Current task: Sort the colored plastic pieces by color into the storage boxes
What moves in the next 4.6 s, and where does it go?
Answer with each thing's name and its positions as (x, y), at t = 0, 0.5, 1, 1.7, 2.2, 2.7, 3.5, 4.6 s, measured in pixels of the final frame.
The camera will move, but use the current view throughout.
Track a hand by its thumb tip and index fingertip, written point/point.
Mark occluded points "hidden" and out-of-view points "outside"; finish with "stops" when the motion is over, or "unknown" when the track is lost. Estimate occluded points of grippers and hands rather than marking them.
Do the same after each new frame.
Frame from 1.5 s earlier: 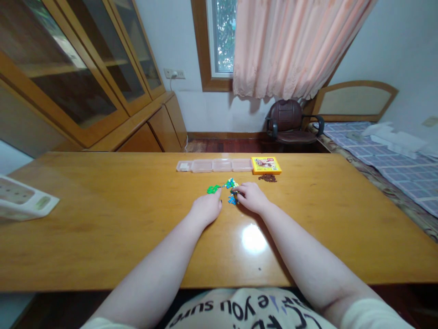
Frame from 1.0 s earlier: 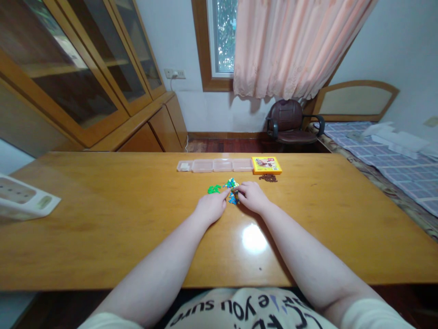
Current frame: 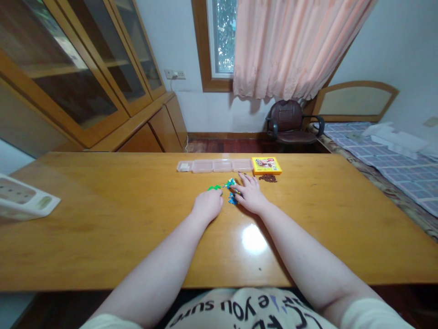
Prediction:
left hand: (220, 197)/(222, 195) (224, 196)/(227, 187) (224, 197)/(225, 186) (228, 201)/(228, 192) (227, 199)/(227, 188) (225, 194)/(226, 183) (225, 194)/(225, 185) (229, 200)/(229, 190)

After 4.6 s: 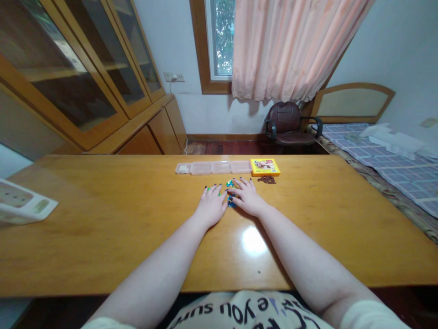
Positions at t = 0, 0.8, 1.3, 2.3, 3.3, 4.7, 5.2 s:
left hand: (227, 202)/(227, 192) (228, 201)/(226, 188) (227, 200)/(224, 187) (228, 202)/(225, 189) (229, 200)/(221, 185) (226, 192)/(222, 185) (229, 194)/(230, 187)
right hand: (231, 198)/(228, 191) (235, 196)/(231, 190) (232, 198)/(229, 189) (231, 195)/(230, 185) (231, 193)/(230, 186) (233, 191)/(232, 184) (235, 188)/(233, 182)

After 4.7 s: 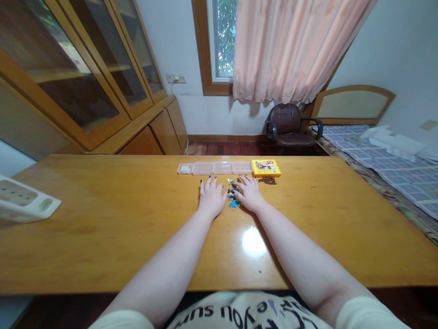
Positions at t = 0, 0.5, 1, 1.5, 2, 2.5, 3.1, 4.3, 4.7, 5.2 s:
pile of blue, yellow and white pieces: (233, 198) (233, 198) (233, 198) (233, 198) (233, 198) (233, 198) (233, 198) (233, 198) (233, 198) (231, 213)
left hand: (227, 192)/(223, 185) (231, 194)/(231, 188) (223, 192)/(224, 183) (227, 195)/(229, 187) (222, 193)/(223, 185) (227, 197)/(228, 187) (217, 190)/(218, 181) (207, 184)/(210, 178) (205, 182)/(209, 178) (207, 180)/(210, 178)
right hand: (234, 191)/(233, 185) (236, 188)/(234, 182) (233, 193)/(231, 185) (233, 191)/(233, 179) (232, 193)/(228, 185) (240, 185)/(236, 179) (247, 180)/(241, 176) (241, 192)/(235, 183) (235, 186)/(229, 182) (230, 220)/(223, 209)

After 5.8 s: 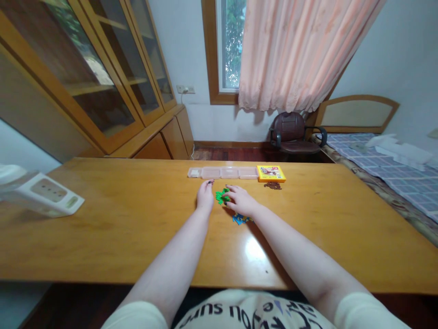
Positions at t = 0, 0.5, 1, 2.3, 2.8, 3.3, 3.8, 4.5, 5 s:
pile of green plastic pieces: (222, 196) (222, 196) (222, 196) (222, 196) (222, 196) (230, 194) (247, 190) (242, 190) (246, 188)
left hand: (209, 184)/(213, 181) (209, 183)/(213, 180) (210, 183)/(213, 180) (211, 183)/(214, 181) (219, 189)/(214, 182) (236, 201)/(230, 184) (248, 193)/(250, 183) (239, 196)/(235, 184) (234, 182)/(235, 182)
right hand: (227, 204)/(222, 198) (226, 205)/(223, 198) (223, 207)/(220, 199) (227, 211)/(226, 209) (237, 196)/(234, 201) (246, 185)/(242, 184) (255, 182)/(253, 183) (248, 195)/(247, 199) (256, 185)/(253, 189)

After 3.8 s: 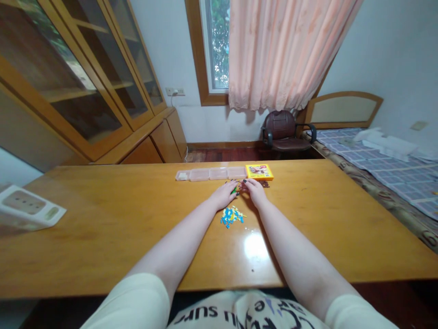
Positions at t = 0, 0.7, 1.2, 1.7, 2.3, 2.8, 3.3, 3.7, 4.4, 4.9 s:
left hand: (237, 194)/(239, 183) (228, 197)/(224, 185) (223, 183)/(224, 183) unknown
right hand: (243, 182)/(241, 184) (236, 195)/(236, 199) (244, 185)/(241, 189) (240, 190)/(236, 192) (238, 190)/(233, 197) (243, 182)/(237, 187) (247, 182)/(242, 186) (245, 185)/(241, 190) (244, 184)/(242, 187) (246, 183)/(245, 185)

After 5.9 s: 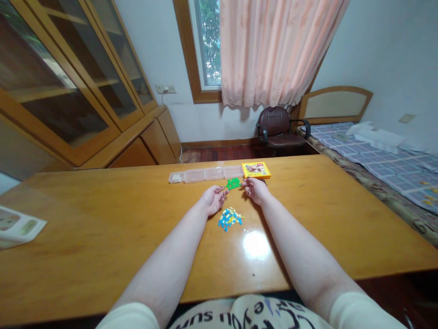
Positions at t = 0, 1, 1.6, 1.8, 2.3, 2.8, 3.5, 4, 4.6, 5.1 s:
pile of blue, yellow and white pieces: (230, 218) (230, 218) (230, 218) (230, 218) (228, 218) (233, 215) (219, 205) (212, 206) stops
left hand: (223, 189)/(225, 187) (221, 187)/(228, 189) (224, 189)/(231, 190) (225, 189)/(232, 191) (260, 237)/(258, 217) (250, 236)/(253, 217) (224, 214)/(228, 195) (201, 189)/(202, 185) (206, 206)/(212, 201) (201, 201)/(206, 195)
right hand: (247, 179)/(245, 180) (244, 184)/(243, 184) (241, 184)/(241, 185) (241, 186)/(240, 187) (243, 181)/(242, 183) (242, 182)/(240, 184) (230, 193)/(231, 198) (227, 191)/(227, 195) (218, 200)/(213, 196) (220, 197)/(217, 198)

